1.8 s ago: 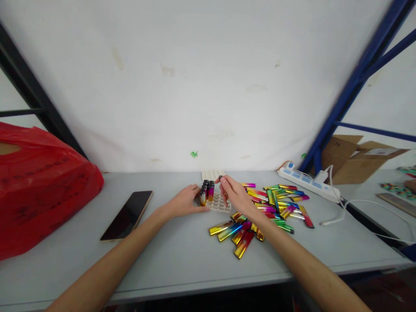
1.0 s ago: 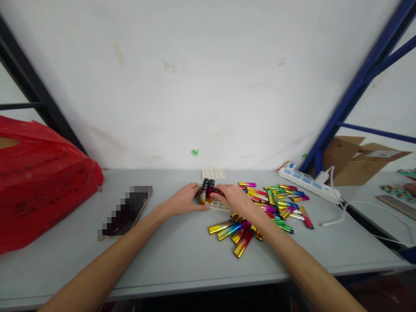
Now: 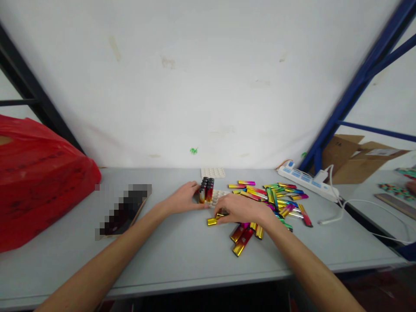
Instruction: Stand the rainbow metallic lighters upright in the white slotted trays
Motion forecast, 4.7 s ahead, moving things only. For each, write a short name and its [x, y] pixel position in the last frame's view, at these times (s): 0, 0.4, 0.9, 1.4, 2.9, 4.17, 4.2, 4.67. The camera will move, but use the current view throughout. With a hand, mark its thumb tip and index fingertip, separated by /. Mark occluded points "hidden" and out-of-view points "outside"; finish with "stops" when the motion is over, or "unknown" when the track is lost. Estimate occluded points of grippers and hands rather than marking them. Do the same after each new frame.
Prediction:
blue and gold lighter: [224, 214] [221, 192] [218, 183] [224, 183] [208, 198] stops
silver and gold lighter: [215, 221] [215, 221] [215, 221] [215, 221] [215, 221] [213, 216] [212, 215] [223, 188]
right hand: [217, 226]/[215, 222] [217, 189]/[224, 186] [216, 186]/[214, 180] [217, 179]/[223, 193] [206, 198]/[213, 199] [219, 219]/[217, 213] [219, 218]/[216, 212] [220, 180]/[222, 187]

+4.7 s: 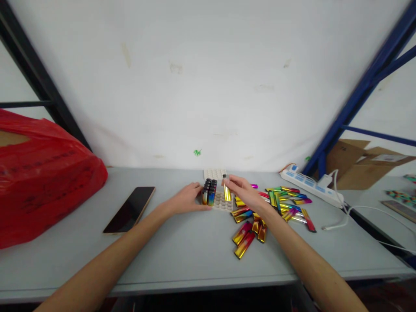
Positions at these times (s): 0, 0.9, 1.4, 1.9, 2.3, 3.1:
silver and gold lighter: [227, 189] [229, 185] [222, 185] [218, 189] stops
magenta and gold lighter: [252, 186] [252, 186] [252, 186] [252, 186] [246, 185] [232, 180]
right hand: [223, 182]/[224, 189] [224, 185]/[232, 194] [218, 185]/[223, 193] [217, 192]/[220, 194] [246, 183]/[240, 179] [229, 177]/[229, 175]

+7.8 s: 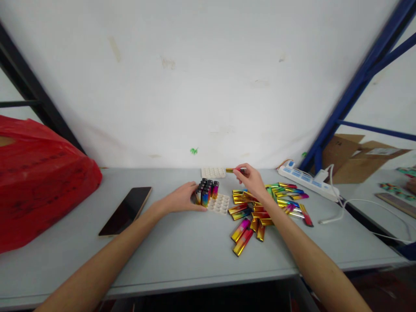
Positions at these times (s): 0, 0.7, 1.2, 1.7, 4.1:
red and gold lighter: [235, 171] [231, 181] [230, 182] [216, 191] [214, 191]
red and gold lighter: hidden [257, 191] [257, 191] [257, 191] [231, 181]
right hand: [234, 171]/[236, 172] [221, 177]/[229, 188] [221, 177]/[225, 187] [214, 189]/[220, 194] [221, 177]/[226, 187]

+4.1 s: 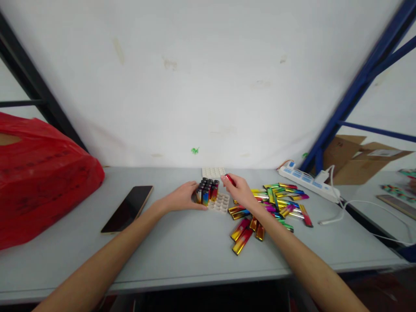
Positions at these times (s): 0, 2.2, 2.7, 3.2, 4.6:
red and gold lighter: [231, 180] [214, 195] stops
blue-green and gold lighter: hidden [246, 184] [235, 179] [231, 179] [220, 194]
right hand: [221, 177]/[227, 187] [238, 184]/[238, 186] [235, 180]/[233, 179] [233, 171]/[230, 174] [216, 187]/[224, 194]

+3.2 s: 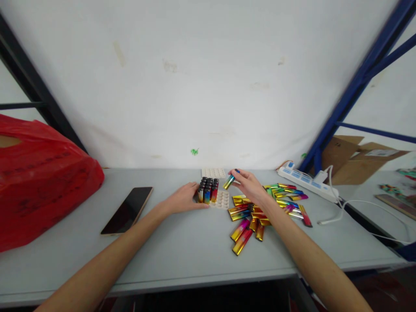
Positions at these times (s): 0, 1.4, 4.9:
blue-green and gold lighter: [231, 179] [220, 195] [208, 199]
right hand: [233, 172]/[229, 175] [216, 188]/[224, 195] [220, 182]/[226, 191]

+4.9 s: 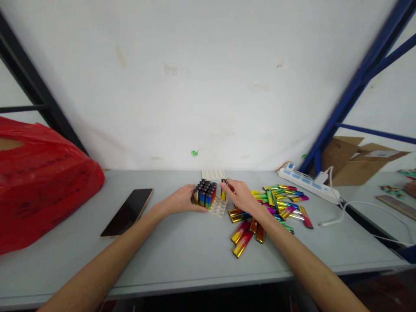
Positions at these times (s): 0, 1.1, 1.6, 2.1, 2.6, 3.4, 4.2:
green and gold lighter: hidden [268, 188] [250, 184] [235, 179] [234, 184] [233, 186] [220, 193]
right hand: [220, 184]/[226, 192] [269, 187]/[264, 183] [251, 185]/[249, 184] [233, 175]/[231, 175] [231, 172]/[234, 189] [230, 176]/[235, 191] [218, 187]/[224, 191]

